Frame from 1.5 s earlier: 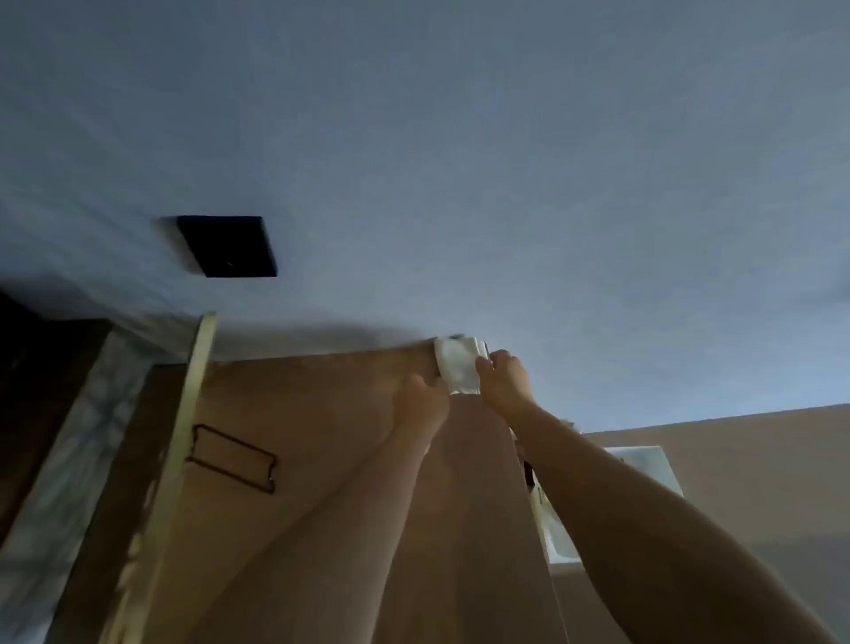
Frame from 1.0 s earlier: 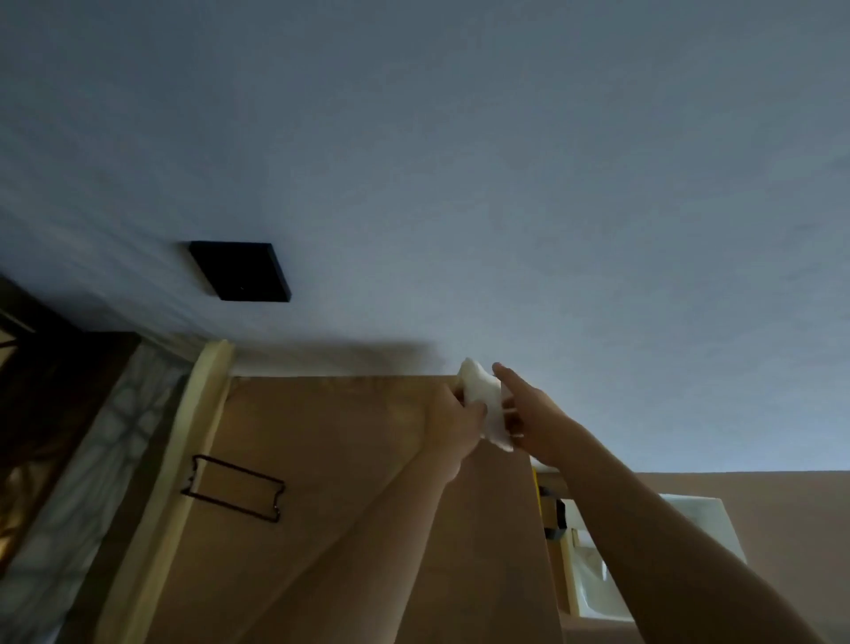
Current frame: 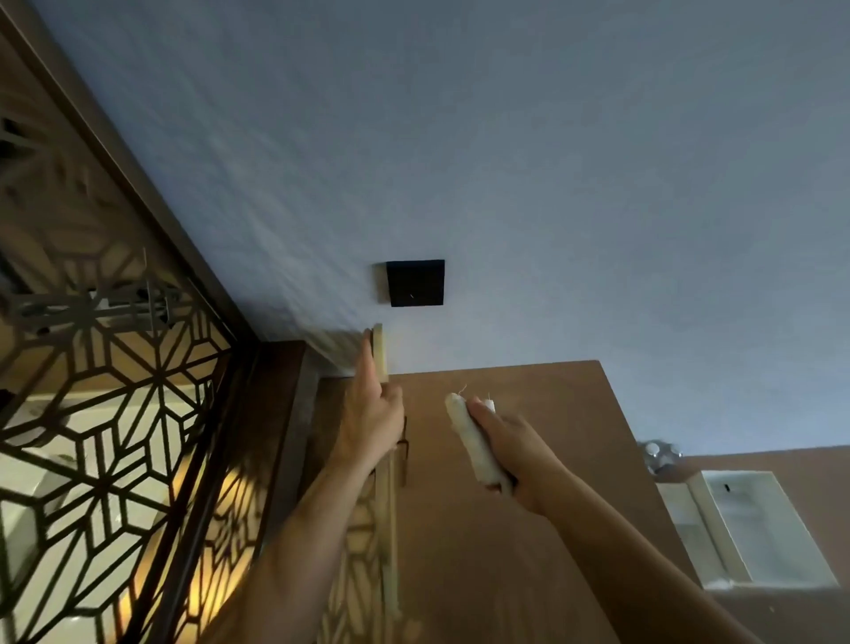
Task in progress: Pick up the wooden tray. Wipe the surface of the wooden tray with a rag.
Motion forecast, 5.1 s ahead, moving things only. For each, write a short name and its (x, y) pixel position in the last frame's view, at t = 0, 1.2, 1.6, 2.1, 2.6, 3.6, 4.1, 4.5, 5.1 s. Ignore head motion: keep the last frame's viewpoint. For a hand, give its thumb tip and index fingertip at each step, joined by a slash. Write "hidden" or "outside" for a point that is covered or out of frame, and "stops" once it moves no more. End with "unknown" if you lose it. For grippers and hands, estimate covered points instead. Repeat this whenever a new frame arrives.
cloud-shaped wooden tray with wire stand: (386, 475) (406, 463) (403, 468) (407, 460) (409, 469) (409, 467) (400, 476) (406, 465) (407, 476)
white folded rag: (474, 441) (432, 515) (494, 547) (390, 517) (442, 493) (467, 501) (386, 361) (355, 462) (358, 371)
left hand: (388, 381)/(363, 330) (325, 413)/(317, 392) (324, 410)/(317, 391) (330, 408)/(323, 388) (332, 411)/(324, 387) (331, 412)/(327, 389) (327, 409)/(315, 377) (327, 407)/(327, 386) (317, 403)/(323, 383)
right hand: (472, 396)/(461, 435) (424, 491)/(451, 507) (493, 518)/(514, 546) (383, 490)/(409, 506) (431, 468)/(452, 484) (462, 475)/(480, 493) (404, 377)/(399, 357) (381, 473)/(355, 448) (377, 377)/(366, 372)

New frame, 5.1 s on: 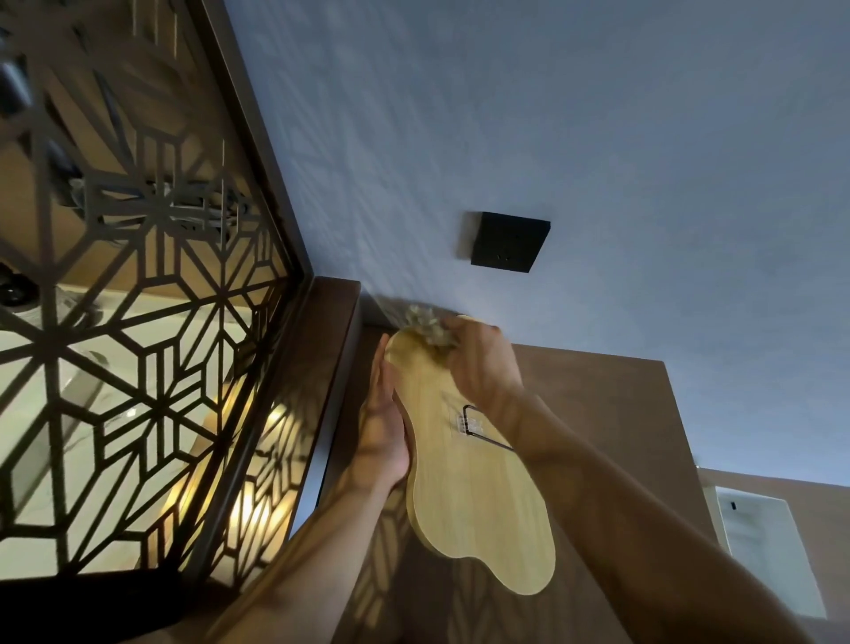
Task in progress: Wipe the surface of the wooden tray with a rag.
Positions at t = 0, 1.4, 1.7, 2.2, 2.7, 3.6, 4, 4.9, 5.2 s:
cloud-shaped wooden tray with wire stand: (465, 449) (460, 451) (462, 428) (465, 453) (462, 442) (470, 440) (470, 439) (466, 444) (463, 446)
white folded rag: (429, 328) (422, 322) (410, 427) (417, 334) (470, 455) (457, 356) (526, 391) (501, 353) (461, 349)
left hand: (384, 355)/(390, 334) (390, 360)/(393, 336) (396, 365)/(401, 341) (406, 362)/(400, 336) (398, 369)/(398, 339) (397, 362)/(396, 338) (399, 364)/(394, 337) (397, 389)/(383, 354) (385, 395)/(375, 363)
right hand: (450, 338)/(436, 330) (460, 336)/(439, 326) (437, 447)/(411, 422) (443, 344)/(432, 334) (492, 444)/(472, 436) (465, 325)/(464, 342) (522, 376)/(544, 383) (501, 326)/(516, 341) (468, 327)/(477, 344)

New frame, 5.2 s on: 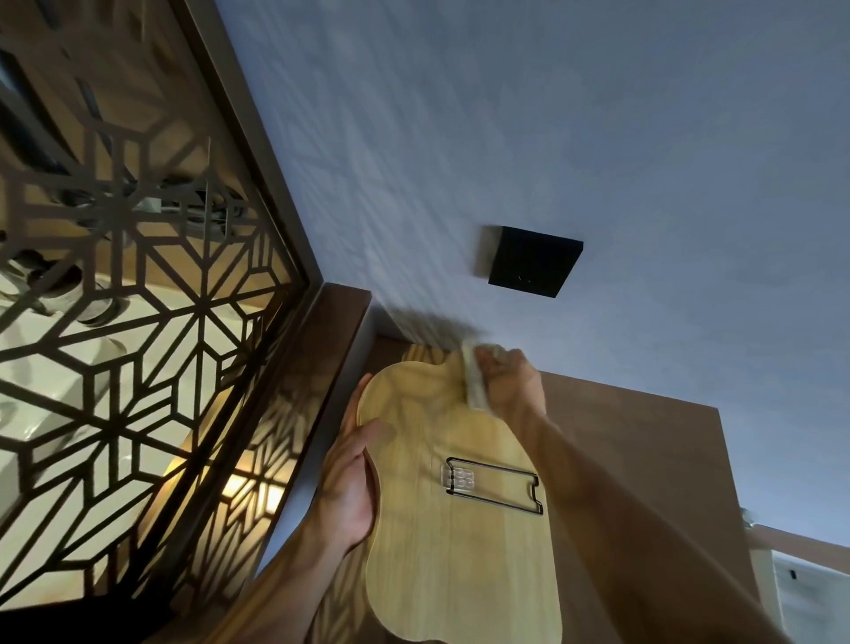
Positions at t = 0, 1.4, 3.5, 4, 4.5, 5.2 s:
white folded rag: (475, 374) (464, 488) (471, 475) (547, 480) (551, 501) (539, 549)
left hand: (375, 427)/(372, 386) (393, 410)/(384, 367) unknown
right hand: (485, 351)/(495, 370) (477, 448)/(486, 472) (484, 440)/(496, 458) (553, 446)/(572, 464) (562, 476)/(572, 472) (506, 514)/(502, 469)

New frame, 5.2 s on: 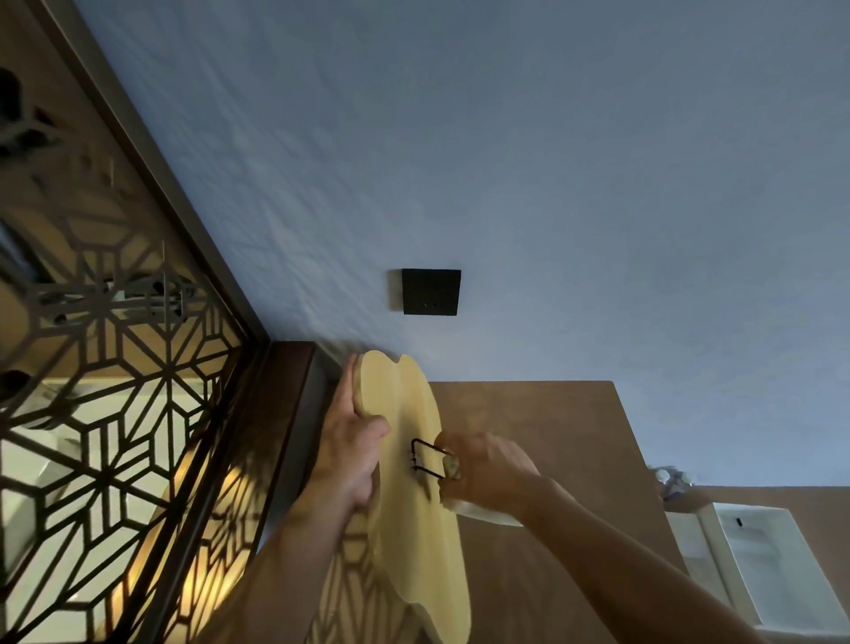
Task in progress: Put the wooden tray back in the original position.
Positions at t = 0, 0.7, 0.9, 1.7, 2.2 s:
cloud-shaped wooden tray with wire stand: (409, 485) (458, 521) (455, 512) (428, 442) (428, 442)
white folded rag: (475, 509) (500, 524) (506, 523) (617, 391) (590, 403)
left hand: (381, 425)/(354, 356) (474, 417)/(464, 339) (476, 415)/(465, 338) (604, 401)/(605, 393) (581, 418)/(572, 416)
right hand: (445, 487)/(438, 455) (468, 487)/(471, 480) (461, 483)/(468, 468) (630, 390)/(622, 384) (603, 400)/(607, 392)

